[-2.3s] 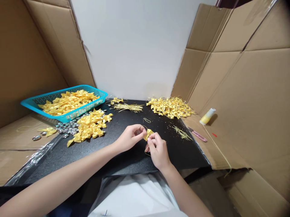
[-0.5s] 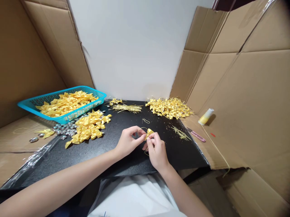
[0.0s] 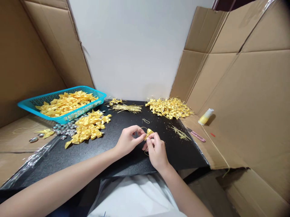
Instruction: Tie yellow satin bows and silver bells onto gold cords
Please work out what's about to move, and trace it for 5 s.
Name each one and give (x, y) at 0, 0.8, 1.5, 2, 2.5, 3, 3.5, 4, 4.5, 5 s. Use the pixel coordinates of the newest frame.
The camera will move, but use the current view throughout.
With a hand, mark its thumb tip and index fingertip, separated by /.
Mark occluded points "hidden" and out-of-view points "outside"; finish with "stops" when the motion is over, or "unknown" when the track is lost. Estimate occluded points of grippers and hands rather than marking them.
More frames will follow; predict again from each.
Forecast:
gold cord: (143, 127) (144, 130) (143, 128) (142, 126) (144, 129) (148, 145) (147, 146) (146, 145) (150, 135) (153, 131)
right hand: (148, 138)/(148, 142) (149, 137)/(149, 141) (147, 137)/(148, 141) (148, 138)/(145, 143) (148, 138)/(148, 142) (150, 137)/(151, 139) (150, 137)/(149, 140) (148, 137)/(147, 137) (166, 132)/(163, 133) (167, 128)/(167, 124)

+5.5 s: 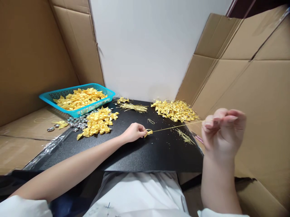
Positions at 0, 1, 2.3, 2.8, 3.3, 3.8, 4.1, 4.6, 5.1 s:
yellow satin bow: (149, 133) (147, 139) (148, 137) (149, 135) stops
gold cord: (174, 127) (175, 122) (174, 122) (167, 125) (158, 113) (150, 127) (150, 125) (147, 128) (145, 126)
left hand: (148, 133)/(145, 137) (145, 138)/(143, 141) (146, 137)/(142, 139) (149, 130)/(140, 135) (159, 112)/(159, 121) (152, 122)/(153, 128) (152, 124)/(148, 133) (145, 121)/(147, 128) (145, 125)/(148, 133)
right hand: (230, 118)/(235, 114) (217, 98)/(221, 97) (224, 86)/(227, 91) (198, 87)/(197, 92) (170, 86)/(166, 88) (149, 118)/(149, 119) (149, 118)/(148, 120) (148, 122)/(146, 124) (145, 125)/(142, 123)

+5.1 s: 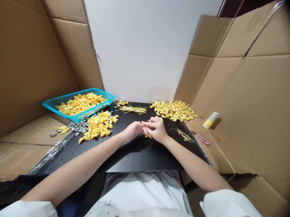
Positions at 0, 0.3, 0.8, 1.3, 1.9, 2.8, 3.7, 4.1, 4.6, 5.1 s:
gold cord: (144, 127) (145, 127) (146, 128) (152, 120) (155, 120) (155, 121) stops
left hand: (144, 126)/(147, 134) (145, 126)/(147, 134) (145, 126)/(148, 132) (148, 130)/(152, 123) (144, 130)/(149, 131) (148, 128)/(147, 129) (147, 129)/(145, 131) (147, 129)/(148, 129) (148, 130)/(149, 131) (152, 125)/(153, 123)
right hand: (144, 126)/(141, 125) (146, 125)/(144, 126) (146, 125)/(144, 126) (155, 119)/(158, 120) (169, 108)/(172, 109) (165, 110)/(167, 111) (166, 109)/(168, 110) (168, 109)/(170, 110) (167, 109)/(170, 110) (162, 110)/(165, 112)

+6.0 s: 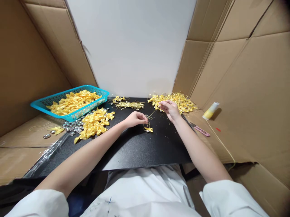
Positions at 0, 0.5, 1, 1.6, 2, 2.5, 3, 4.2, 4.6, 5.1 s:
gold cord: (151, 115) (153, 116) (154, 118) (157, 119) (152, 125) (147, 126) (147, 125) (146, 125) hidden hidden
left hand: (149, 123)/(147, 122) (148, 126)/(147, 125) stops
right hand: (159, 102)/(164, 103) (161, 102)/(165, 103) (164, 103)/(167, 103) (162, 108)/(165, 109) (155, 123)/(156, 122) (149, 130)/(149, 131) stops

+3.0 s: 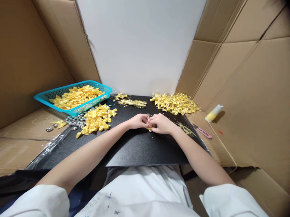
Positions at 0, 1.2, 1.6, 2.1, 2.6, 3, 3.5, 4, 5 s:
right hand: (152, 128)/(152, 130) (151, 129)/(151, 130) (150, 128)/(150, 128) (150, 129)/(151, 130) (150, 127)/(151, 129) (150, 127)/(151, 129) (149, 125)/(149, 126) (149, 123)/(150, 126) (150, 128)/(151, 127)

